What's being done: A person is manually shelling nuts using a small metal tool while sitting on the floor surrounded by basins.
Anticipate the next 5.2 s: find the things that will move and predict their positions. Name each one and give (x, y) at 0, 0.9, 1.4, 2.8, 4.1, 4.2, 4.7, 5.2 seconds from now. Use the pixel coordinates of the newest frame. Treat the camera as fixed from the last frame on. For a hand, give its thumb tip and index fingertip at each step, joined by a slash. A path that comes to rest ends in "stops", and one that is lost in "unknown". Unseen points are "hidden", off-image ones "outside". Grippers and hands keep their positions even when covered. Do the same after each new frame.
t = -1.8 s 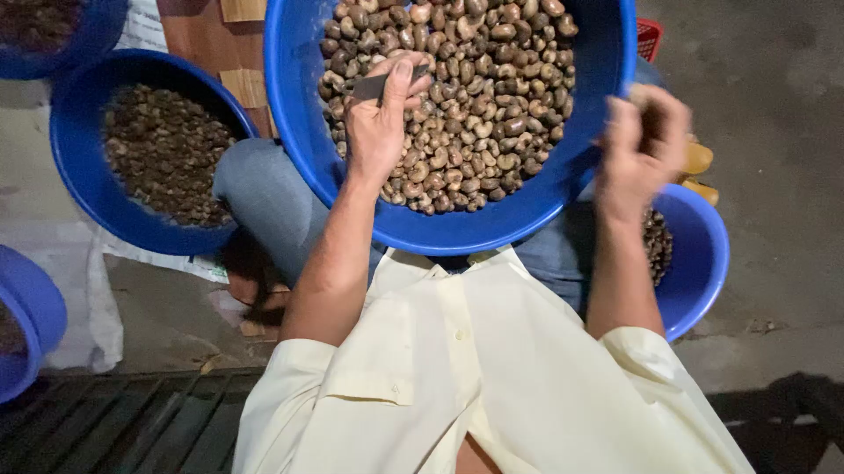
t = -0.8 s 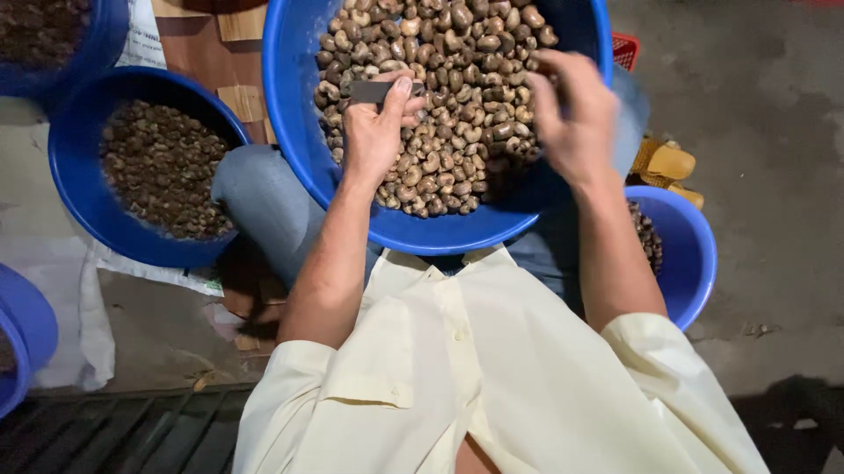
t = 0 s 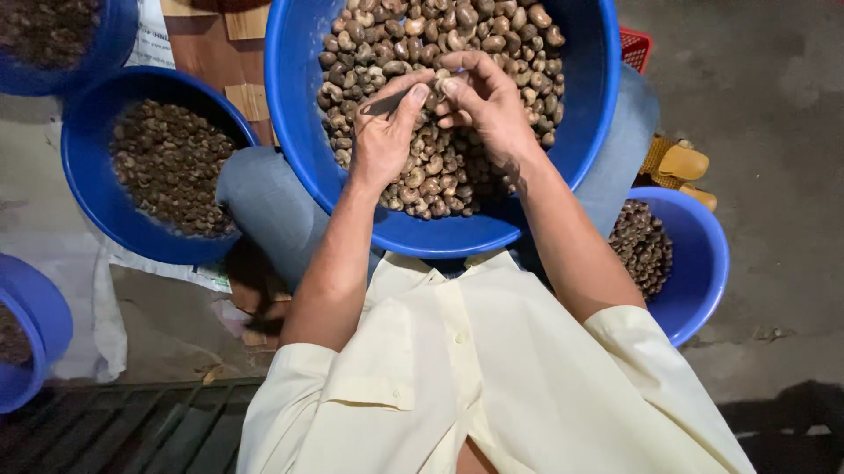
brown cashew nut: (440, 82) (442, 91) (480, 79) hidden hidden hidden hidden hidden
brown cashew nut: hidden hidden hidden hidden (429, 82) (430, 82) (446, 73) hidden
left hand: (422, 94)/(430, 77) (423, 97)/(431, 78) (416, 93)/(422, 75) (411, 91)/(418, 77) (406, 84)/(417, 66) (414, 90)/(426, 76) (406, 88)/(417, 71) (412, 90)/(418, 74)
right hand: (448, 84)/(445, 63) (442, 102)/(434, 70) (488, 88)/(479, 60) (449, 78)/(456, 56) (434, 93)/(437, 77) (437, 90)/(437, 76) (452, 79)/(438, 70) (673, 178)/(672, 186)

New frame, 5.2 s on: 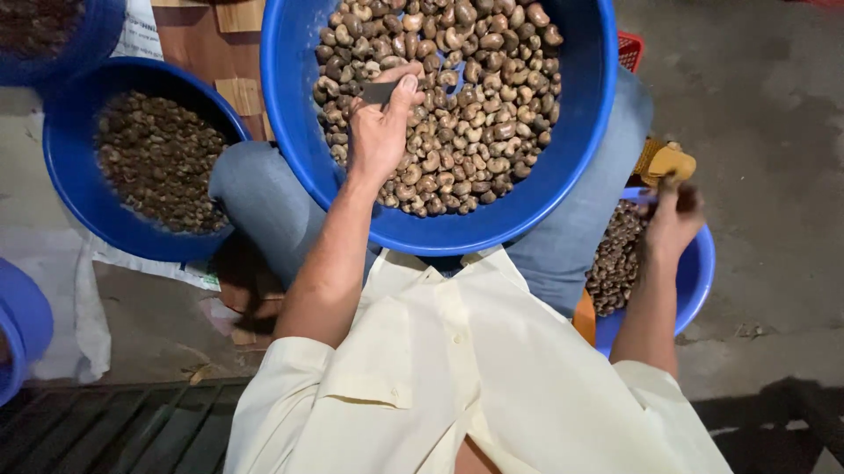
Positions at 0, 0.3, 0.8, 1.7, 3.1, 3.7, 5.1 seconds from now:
left hand: (410, 85)/(417, 68) (409, 83)/(416, 68) (403, 80)/(415, 70) (423, 90)/(441, 78) (410, 81)/(426, 67) (413, 85)/(428, 77) (403, 79)/(419, 67)
right hand: (669, 177)/(668, 185) (665, 200)/(679, 196) (474, 97)/(470, 69) (440, 109)/(452, 85) (657, 116)/(652, 105) (660, 216)/(663, 215) (439, 87)/(443, 73)

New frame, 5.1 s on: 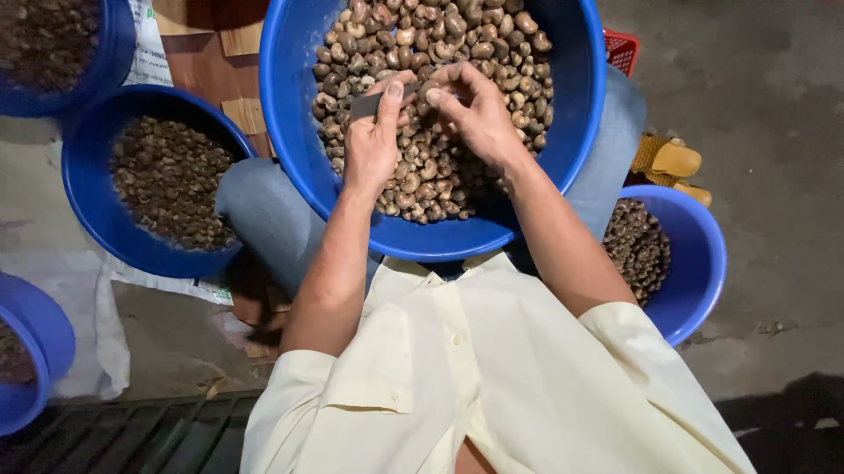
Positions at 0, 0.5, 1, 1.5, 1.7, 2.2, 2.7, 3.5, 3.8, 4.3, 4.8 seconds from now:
left hand: (394, 90)/(410, 77) (402, 91)/(415, 81) (401, 92)/(413, 80) (396, 92)/(409, 77) (401, 94)/(411, 80) (403, 97)/(413, 82) (402, 95)/(413, 81) (420, 106)/(431, 92) (417, 104)/(431, 87) (406, 99)/(416, 82) (406, 104)/(414, 86)
right hand: (431, 96)/(434, 82) (423, 101)/(427, 86) (423, 103)/(424, 78) (425, 103)/(427, 85) (421, 107)/(426, 90) (417, 109)/(430, 93) (426, 98)/(428, 99) (448, 83)/(436, 112) (449, 78)/(432, 87) (680, 154)/(668, 155) (676, 184)/(680, 182)

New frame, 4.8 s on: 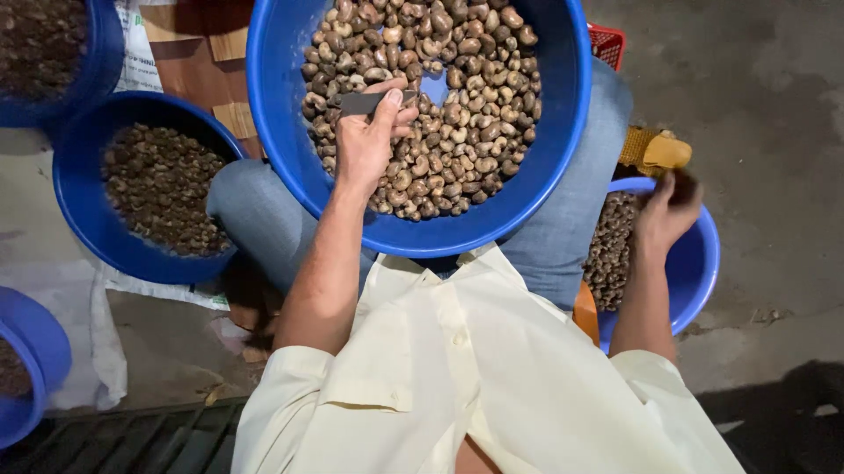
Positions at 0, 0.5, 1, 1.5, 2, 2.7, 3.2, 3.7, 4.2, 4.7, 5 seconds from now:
right hand: (667, 174)/(672, 173) (463, 126)/(452, 99) (427, 87)/(424, 93) (422, 96)/(417, 81) (415, 106)/(418, 82) (420, 100)/(421, 76) (426, 89)/(427, 78) (427, 96)/(415, 90) (442, 84)/(417, 99) (636, 111)/(637, 95) (652, 188)/(642, 194)

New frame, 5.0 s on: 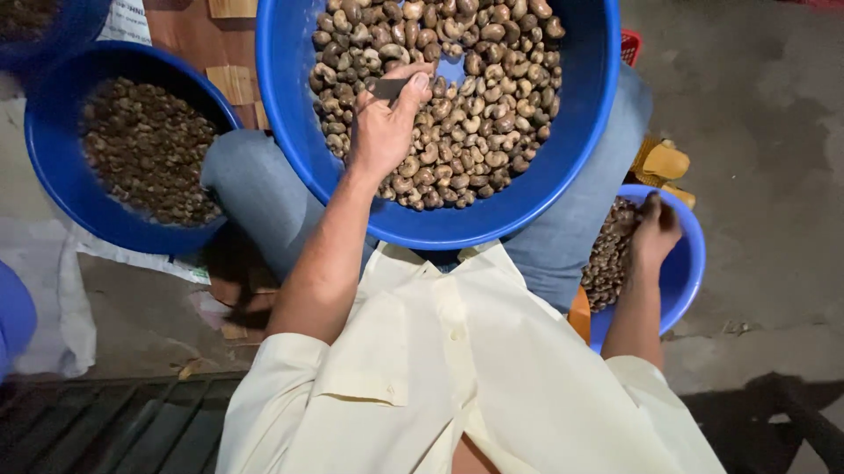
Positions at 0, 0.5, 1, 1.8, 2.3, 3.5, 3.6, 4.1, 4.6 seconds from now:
right hand: (657, 197)/(645, 202) (629, 124)/(639, 100) (440, 124)/(441, 98) (453, 86)/(448, 55) (445, 94)/(443, 60) (447, 88)/(441, 63) (447, 88)/(440, 65) (455, 78)/(437, 67) (514, 69)/(502, 58)

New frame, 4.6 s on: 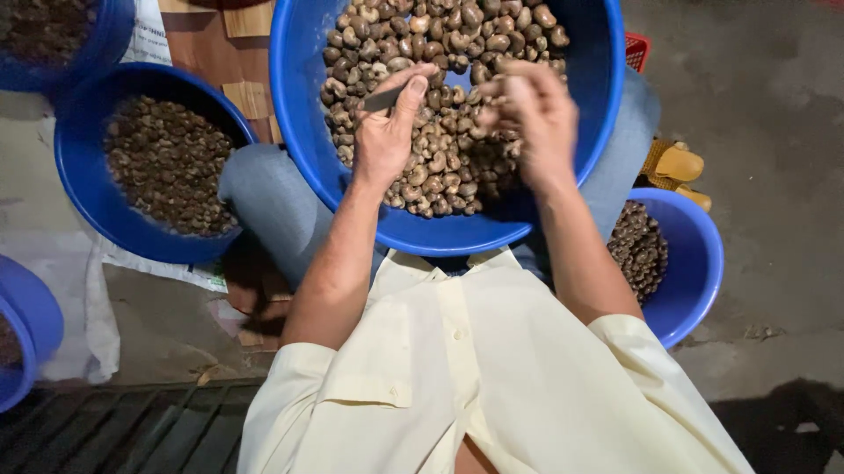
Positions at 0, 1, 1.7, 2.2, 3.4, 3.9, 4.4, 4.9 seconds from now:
small flat metal blade: (388, 99) (397, 96) (405, 97) (398, 101) (396, 105) (394, 105) (395, 102) (389, 99)
left hand: (419, 87)/(431, 70) (422, 88)/(434, 78) (427, 93)/(432, 75) (435, 92)/(443, 76) (438, 96)/(451, 82) (437, 98)/(449, 82) (435, 93)/(446, 83) (427, 89)/(438, 77)
right hand: (515, 76)/(503, 66) (628, 129)/(636, 109) (469, 112)/(469, 110) (454, 96)/(452, 67) (466, 90)/(454, 62) (462, 95)/(450, 70) (447, 106)/(449, 70) (445, 103)/(443, 73)

